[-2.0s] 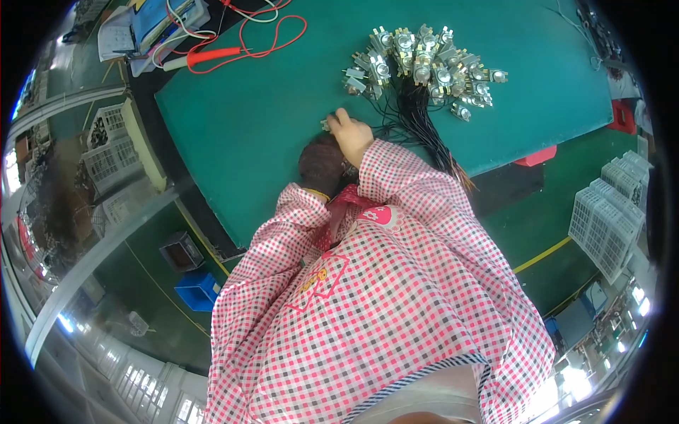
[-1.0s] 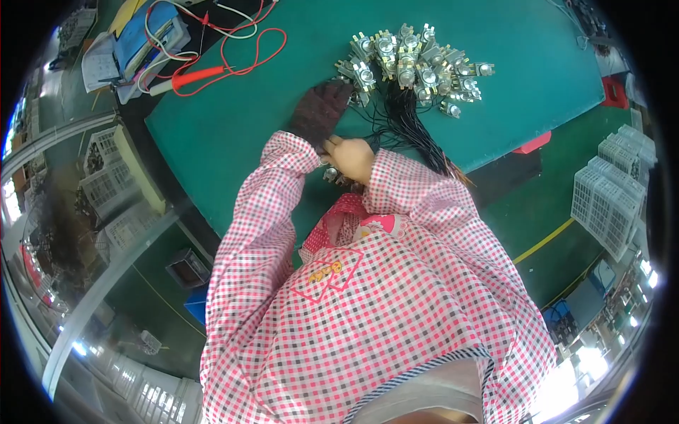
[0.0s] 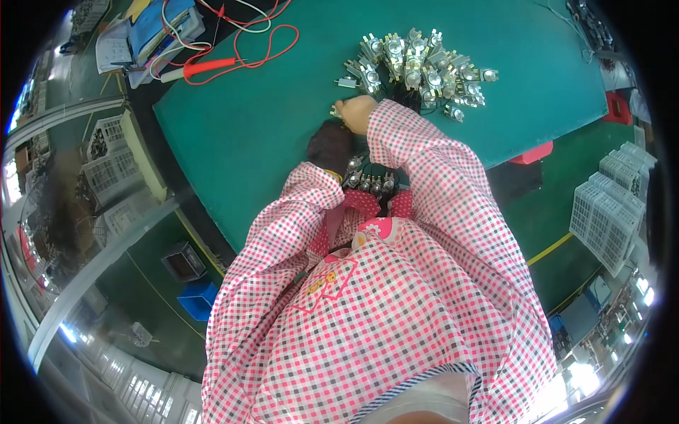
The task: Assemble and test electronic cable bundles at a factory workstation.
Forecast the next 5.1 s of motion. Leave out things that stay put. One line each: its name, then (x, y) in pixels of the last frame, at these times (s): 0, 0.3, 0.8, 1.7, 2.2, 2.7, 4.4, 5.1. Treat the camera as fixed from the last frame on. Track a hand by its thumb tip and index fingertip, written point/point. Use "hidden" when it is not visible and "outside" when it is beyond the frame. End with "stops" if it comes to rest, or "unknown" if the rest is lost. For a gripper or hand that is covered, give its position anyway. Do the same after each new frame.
left hand: (342, 138)/(338, 137) (345, 140)/(342, 138) (339, 137)/(332, 132) (369, 118)/(367, 97) (358, 123)/(344, 117) (359, 121)/(346, 118) (361, 106)/(347, 101) (358, 109)/(355, 99)
right hand: (348, 120)/(343, 109) (346, 119)/(341, 108) (345, 118)/(341, 107) (369, 91)/(381, 83) (357, 106)/(363, 97) (355, 101)/(356, 92) (323, 151)/(334, 125) (361, 91)/(352, 76)

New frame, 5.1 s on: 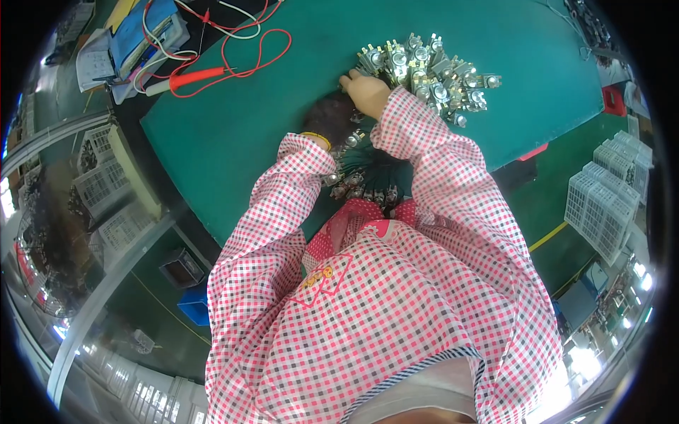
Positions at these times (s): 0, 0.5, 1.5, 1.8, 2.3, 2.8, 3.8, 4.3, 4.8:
bundle of black wires with metal thermostat ends: (408, 98) (409, 97) (410, 111) (415, 110) (406, 109) (401, 111) (408, 114) (407, 104) (411, 98)
left hand: (357, 116)/(352, 106) (346, 121)/(339, 119) (355, 75)/(340, 58) (369, 103)/(357, 86) (359, 81)/(350, 56) (342, 90)/(339, 87) (340, 98)/(336, 82) (341, 102)/(337, 90) (342, 112)/(340, 104)
right hand: (358, 97)/(349, 81) (354, 92)/(350, 85) (337, 158)/(348, 147) (380, 105)/(373, 91) (352, 110)/(353, 101) (349, 113)/(347, 108) (355, 152)/(360, 133) (353, 89)/(355, 79) (348, 89)/(349, 77)

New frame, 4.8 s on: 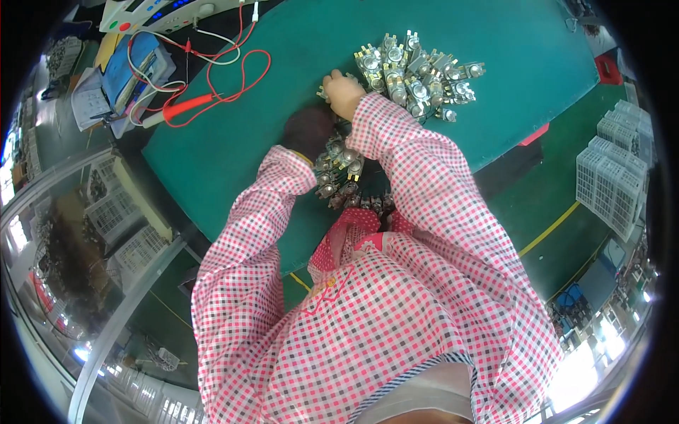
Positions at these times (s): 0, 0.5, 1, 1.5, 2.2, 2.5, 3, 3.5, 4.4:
bundle of black wires with metal thermostat ends: (395, 101) (393, 99) (387, 103) (390, 116) (395, 112) (391, 103) (398, 104) (391, 102) (393, 103)
left hand: (329, 125)/(325, 116) (335, 123)/(334, 115) (323, 128)/(323, 111) (355, 95)/(355, 72) (329, 108)/(337, 90) (332, 108)/(335, 91) (332, 131)/(323, 125) (323, 141)/(320, 138) (340, 132)/(334, 128)
right hand: (332, 101)/(330, 89) (338, 101)/(333, 89) (327, 101)/(336, 92) (323, 154)/(332, 146) (361, 107)/(365, 104) (349, 103)/(350, 101) (344, 117)/(357, 110) (338, 115)/(351, 103) (334, 115)/(348, 98)

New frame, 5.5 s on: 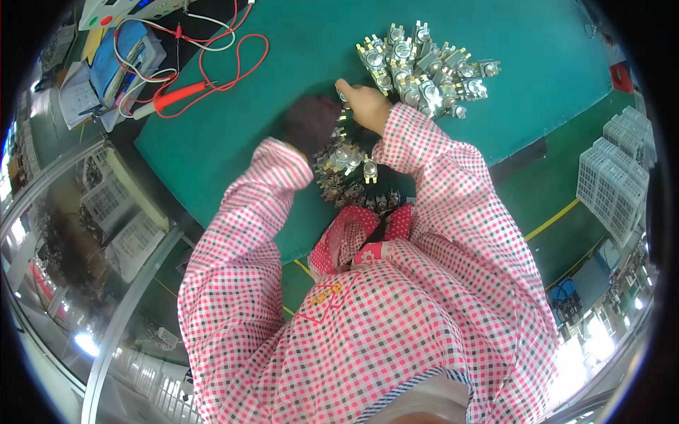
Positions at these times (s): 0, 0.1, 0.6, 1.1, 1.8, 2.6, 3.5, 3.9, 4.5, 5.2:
bundle of black wires with metal thermostat ends: (397, 106) (401, 105) (404, 97) (406, 108) (416, 102) (417, 101) (415, 107) (416, 106) (414, 108) (399, 118)
left hand: (326, 117)/(321, 112) (336, 117)/(336, 103) (342, 81)/(338, 75) (331, 94)/(332, 73) (335, 88)/(329, 87) (383, 65)/(385, 44) (363, 77)/(349, 56) (361, 75)/(349, 59) (404, 66)/(403, 47) (386, 77)/(394, 73)
right hand: (351, 103)/(342, 90) (348, 109)/(342, 94) (386, 85)/(381, 76) (372, 72)/(369, 63) (375, 82)/(375, 75) (401, 84)/(400, 67) (375, 72)/(375, 61) (372, 70)/(373, 59) (336, 97)/(345, 89) (393, 99)/(402, 82)

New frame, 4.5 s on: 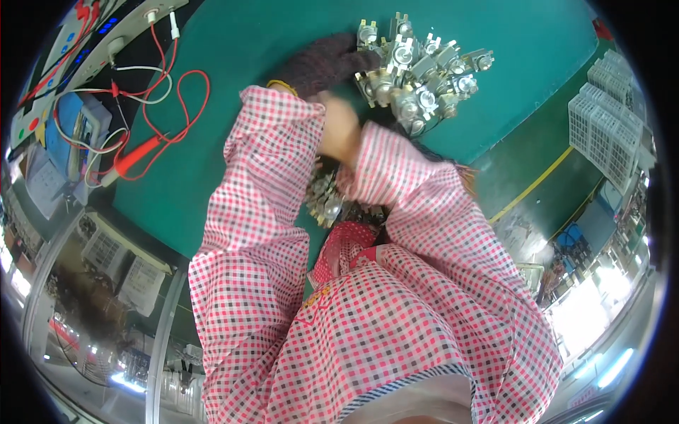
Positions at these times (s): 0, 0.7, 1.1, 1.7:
bundle of black wires with metal thermostat ends: (387, 117) (371, 136) (368, 140) (373, 122)
left hand: (367, 71)/(363, 45) (348, 90)/(358, 79) (343, 130)/(340, 106) (334, 115)/(313, 91)
right hand: (297, 121)/(305, 106) (360, 118)/(367, 96) (367, 118)/(376, 97) (302, 79)/(317, 64)

